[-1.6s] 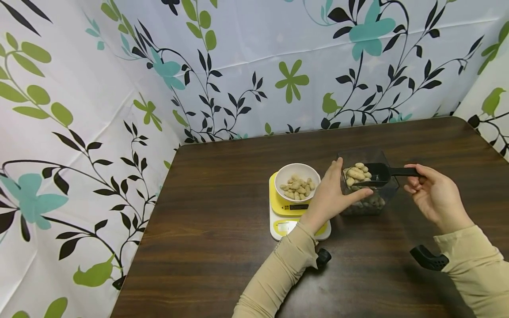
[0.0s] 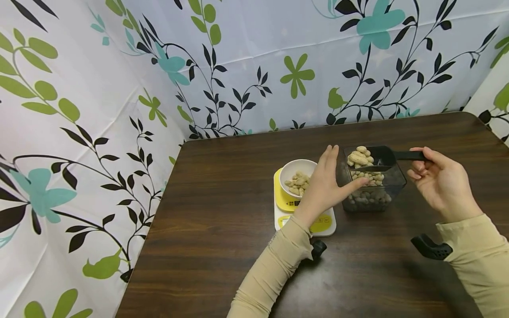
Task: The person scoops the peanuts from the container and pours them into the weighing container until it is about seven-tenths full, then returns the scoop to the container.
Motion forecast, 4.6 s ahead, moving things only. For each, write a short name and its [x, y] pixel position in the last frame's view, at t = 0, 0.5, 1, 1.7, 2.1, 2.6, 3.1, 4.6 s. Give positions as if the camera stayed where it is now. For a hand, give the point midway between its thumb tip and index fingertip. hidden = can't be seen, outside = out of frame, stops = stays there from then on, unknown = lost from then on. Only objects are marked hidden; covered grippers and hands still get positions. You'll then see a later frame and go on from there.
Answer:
black plastic scoop: [387, 156] [363, 150] [347, 153] [334, 158] [333, 160] [333, 161] [333, 161] [383, 140]
large scoopful of peanuts: [360, 157] [338, 155] [323, 159] [315, 165] [315, 173] hidden hidden hidden
left hand: [348, 160] [318, 156] [297, 164] [296, 176] unknown
right hand: [413, 149] [386, 140] [366, 143] [350, 147] [348, 148] [347, 149] [346, 150] [406, 125]

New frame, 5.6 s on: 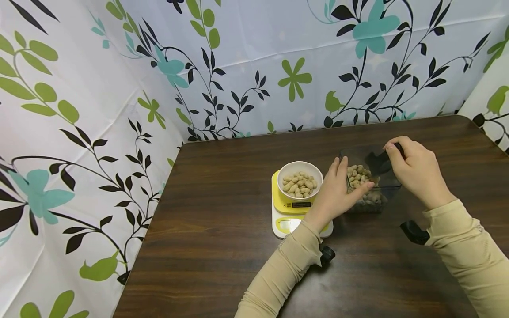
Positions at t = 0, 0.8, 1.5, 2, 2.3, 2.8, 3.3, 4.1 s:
black plastic scoop: [384, 160] [381, 165] [377, 171] [380, 176] [376, 173] [378, 173] [379, 176] [385, 169]
right hand: [382, 146] [380, 153] [386, 153] [391, 160] [389, 159] [392, 160] [397, 162] [403, 159]

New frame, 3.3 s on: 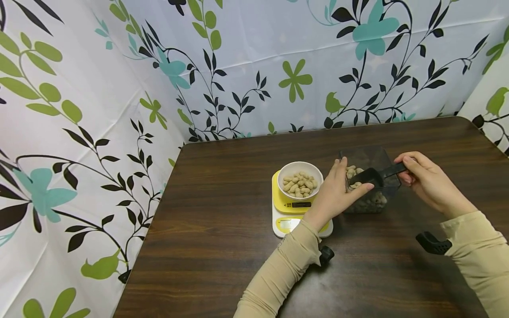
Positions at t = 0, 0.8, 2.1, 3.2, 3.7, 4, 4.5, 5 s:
black plastic scoop: [379, 176] [385, 169] [390, 162] [336, 152] [328, 160] [327, 160] [330, 158] [342, 154]
small scoopful of peanuts: hidden [359, 174] [364, 166] [315, 161] [312, 170] hidden hidden hidden
right hand: [396, 162] [402, 159] [409, 152] [353, 141] [343, 147] [342, 147] [347, 145] [363, 140]

